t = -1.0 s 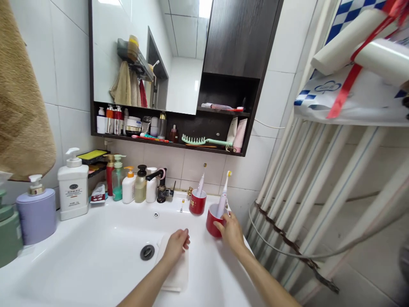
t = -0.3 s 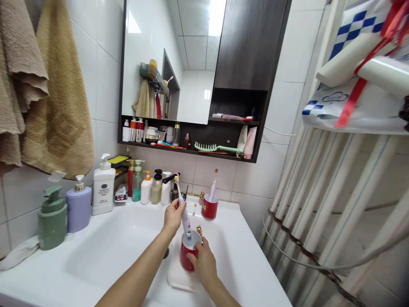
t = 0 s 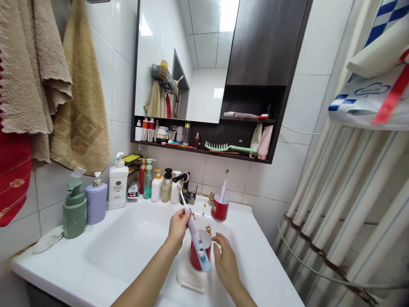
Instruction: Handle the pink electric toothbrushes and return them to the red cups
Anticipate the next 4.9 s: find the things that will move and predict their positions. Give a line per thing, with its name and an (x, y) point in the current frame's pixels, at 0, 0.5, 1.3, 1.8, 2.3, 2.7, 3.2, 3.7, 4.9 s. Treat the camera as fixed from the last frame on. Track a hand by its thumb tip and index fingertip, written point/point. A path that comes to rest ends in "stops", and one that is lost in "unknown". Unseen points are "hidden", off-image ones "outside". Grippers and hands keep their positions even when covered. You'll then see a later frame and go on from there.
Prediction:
pink electric toothbrush handle: (197, 240) (200, 251) (197, 258) (196, 254) (195, 252) (196, 252) (202, 259) (208, 251) (207, 247)
white toothbrush head with yellow bristles: (181, 195) (185, 214) (182, 215) (182, 216) (181, 215) (181, 214) (172, 207) hidden (201, 204)
white toothbrush head: (204, 209) (204, 209) (204, 209) (204, 209) (204, 209) (204, 209) (204, 209) (204, 209) (193, 208)
left hand: (193, 211)/(192, 211) (192, 222)/(193, 225) (188, 223)/(189, 224) (187, 223)/(188, 224) (187, 223)/(188, 224) (187, 223)/(188, 224) (178, 212)/(179, 214) unknown
right hand: (211, 246)/(208, 241) (200, 263)/(198, 263) (197, 262)/(194, 268) (196, 262)/(194, 268) (196, 263)/(196, 267) (197, 262)/(195, 267) (201, 267)/(199, 270) (209, 257)/(206, 253) (208, 255)/(205, 256)

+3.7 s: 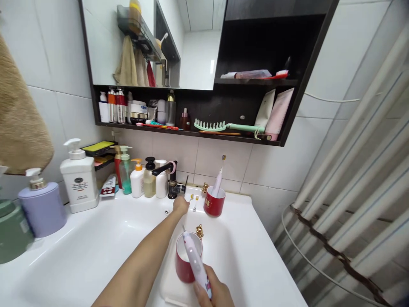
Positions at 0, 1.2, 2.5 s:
white toothbrush head: (196, 203) (177, 211) (183, 211)
right hand: (195, 282)/(193, 269) (192, 285)/(190, 279) (196, 277)/(192, 282)

